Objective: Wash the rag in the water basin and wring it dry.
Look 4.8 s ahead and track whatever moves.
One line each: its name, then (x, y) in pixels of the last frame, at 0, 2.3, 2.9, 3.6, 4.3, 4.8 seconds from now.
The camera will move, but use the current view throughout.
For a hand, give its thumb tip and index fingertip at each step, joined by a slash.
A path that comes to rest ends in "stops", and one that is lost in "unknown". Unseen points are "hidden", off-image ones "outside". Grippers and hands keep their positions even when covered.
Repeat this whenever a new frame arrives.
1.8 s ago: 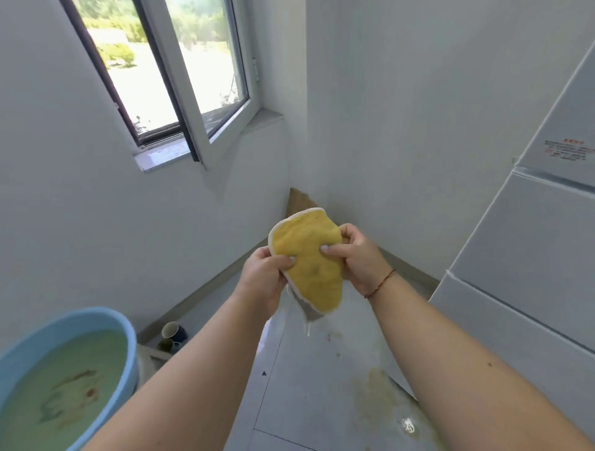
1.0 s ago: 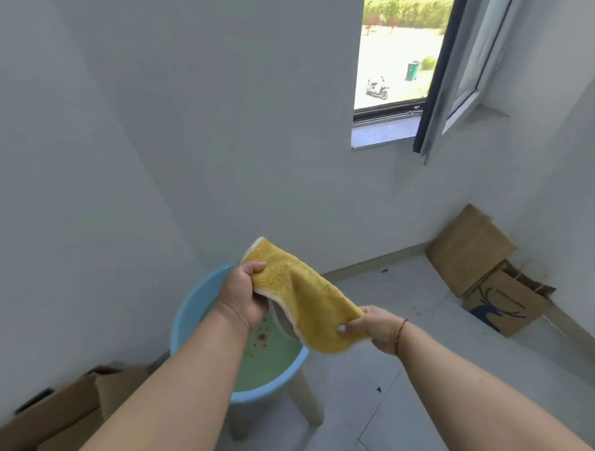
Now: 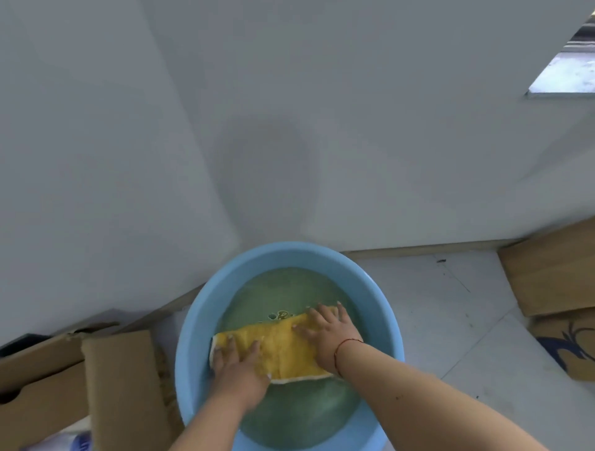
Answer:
yellow rag: (277, 350) (291, 332) (291, 336) (311, 308) (289, 336) (287, 334)
left hand: (268, 366)/(256, 334) (272, 295)/(285, 306) (295, 358)/(301, 310) (294, 284)/(309, 280) (294, 289)/(286, 280) (272, 316)/(265, 319)
right hand: (322, 350)/(295, 319) (312, 300)/(316, 316) (310, 352)/(297, 336) (288, 330)/(287, 331) (288, 369)/(271, 372) (298, 358)/(296, 330)

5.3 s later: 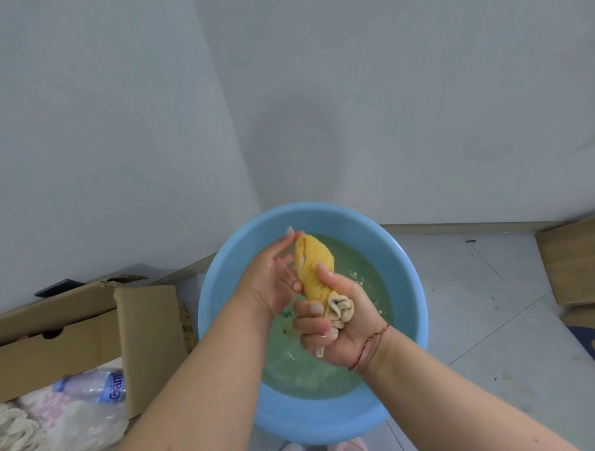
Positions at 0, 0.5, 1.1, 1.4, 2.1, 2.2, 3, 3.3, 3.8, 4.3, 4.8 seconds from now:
yellow rag: (316, 274) (320, 268) (319, 297) (319, 296) (325, 273) (329, 270) (395, 301) (431, 325) (501, 344) (499, 367) outside
left hand: (298, 230)/(309, 238) (337, 212)/(312, 228) (321, 268)/(313, 273) (314, 268)/(307, 269) (321, 258)/(319, 260) (317, 260)/(318, 251) (407, 308)/(402, 272) (450, 336)/(423, 291) (523, 308)/(518, 289) (460, 307)/(451, 314) outside
right hand: (309, 268)/(294, 291) (309, 297)/(310, 292) (303, 302)/(309, 298) (306, 299)/(313, 288) (340, 289)/(339, 279) (353, 275)/(350, 287) (410, 290)/(388, 259) (456, 309)/(480, 310) (551, 404)/(484, 331) (594, 325)/(575, 319) outside

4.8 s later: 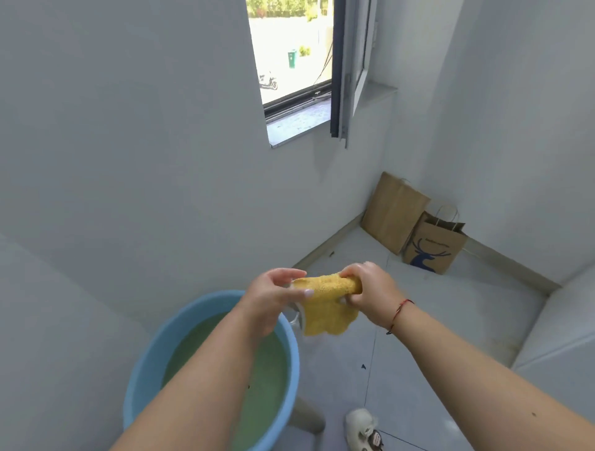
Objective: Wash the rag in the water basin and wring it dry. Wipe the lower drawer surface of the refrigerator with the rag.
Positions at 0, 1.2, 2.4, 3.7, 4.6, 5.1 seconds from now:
yellow rag: (326, 301) outside outside outside outside outside
white lower refrigerator door: (567, 386) (567, 386) outside outside outside outside
left hand: (314, 298)/(306, 278) outside outside outside outside outside
right hand: (340, 296)/(337, 275) outside outside outside outside outside

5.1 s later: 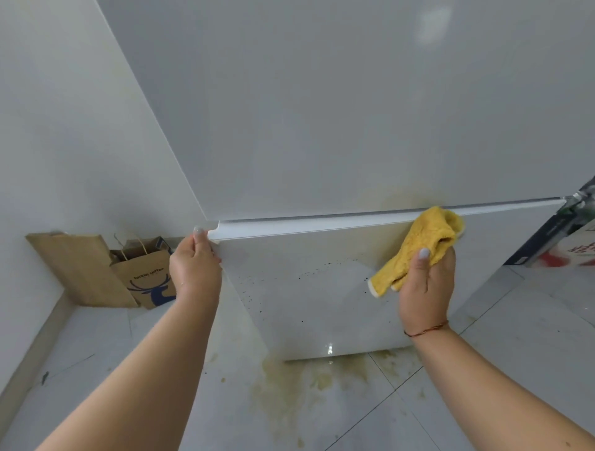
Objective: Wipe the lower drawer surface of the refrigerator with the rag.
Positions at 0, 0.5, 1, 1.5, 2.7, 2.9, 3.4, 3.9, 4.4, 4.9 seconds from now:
yellow rag: (420, 246) (382, 245) (309, 236) (249, 243) (309, 245) (379, 239) (467, 257) (450, 230) (455, 261) (513, 226)
white lower refrigerator door: (358, 284) (342, 287) (361, 280) stops
left hand: (193, 227)/(213, 250) (212, 254)/(211, 225) (206, 259)/(227, 232) (190, 249)/(207, 230) (272, 262)/(264, 226) (275, 262)/(268, 230) (368, 286)/(379, 261) (414, 286)/(426, 257) (422, 279)/(425, 248) (418, 271)/(418, 241)
right hand: (432, 245)/(418, 230) (362, 259)/(370, 221) (280, 243)/(281, 225) (236, 265)/(218, 244) (291, 261)/(283, 239) (347, 248)/(356, 222) (455, 246)/(492, 235) (433, 242)/(456, 207) (437, 253)/(470, 240) (494, 220)/(541, 200)

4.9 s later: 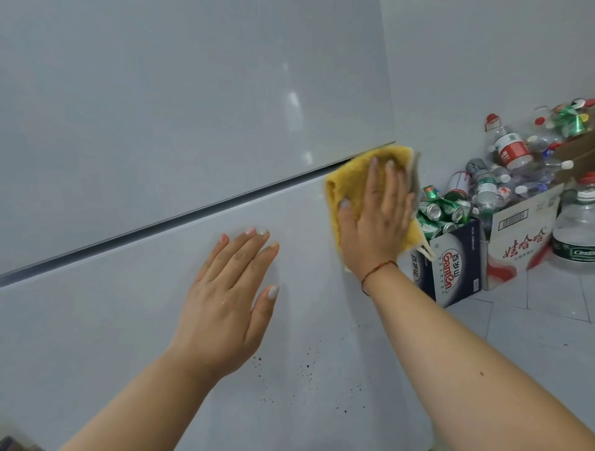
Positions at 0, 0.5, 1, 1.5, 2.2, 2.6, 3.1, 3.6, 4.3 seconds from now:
yellow rag: (372, 195) (279, 313) (174, 392) (374, 284) (295, 357) (386, 296) (264, 381) (137, 429) (243, 397)
left hand: (273, 275)/(271, 244) (170, 301)/(189, 270) (166, 309)/(191, 273) (242, 327)/(246, 286) (242, 341)/(247, 323) (250, 363)/(242, 320) (216, 395)/(220, 338) outside/(81, 382) (147, 409)/(146, 370)
right hand: (347, 194)/(378, 161) (248, 318)/(285, 280) (134, 415)/(95, 394) (351, 288)/(374, 252) (256, 375)/(293, 336) (366, 288)/(404, 271) (225, 412)/(241, 371) outside (240, 423)/(210, 417)

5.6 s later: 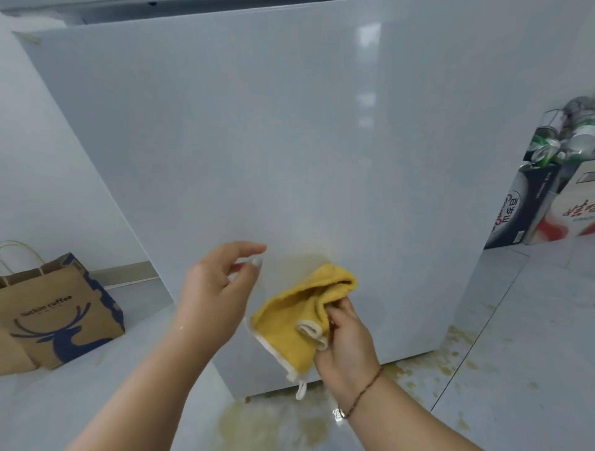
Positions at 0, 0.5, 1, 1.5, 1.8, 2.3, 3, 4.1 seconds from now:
yellow rag: (299, 316) (319, 337) (314, 344) (317, 384) (334, 408) (296, 357) (307, 372) (344, 396)
left hand: (256, 255)/(269, 248) (274, 318)/(284, 333) (331, 350)/(302, 299) (302, 349)/(308, 357) (325, 367)/(330, 378) (273, 326)/(301, 330) (284, 340)/(303, 336) (297, 337)/(296, 346)
right hand: (320, 300)/(314, 278) (361, 294)/(314, 301) (330, 297)/(307, 308) (311, 318)/(313, 342) (309, 319)/(318, 322) (328, 322)/(329, 316) (331, 329)/(326, 335) (349, 331)/(310, 359)

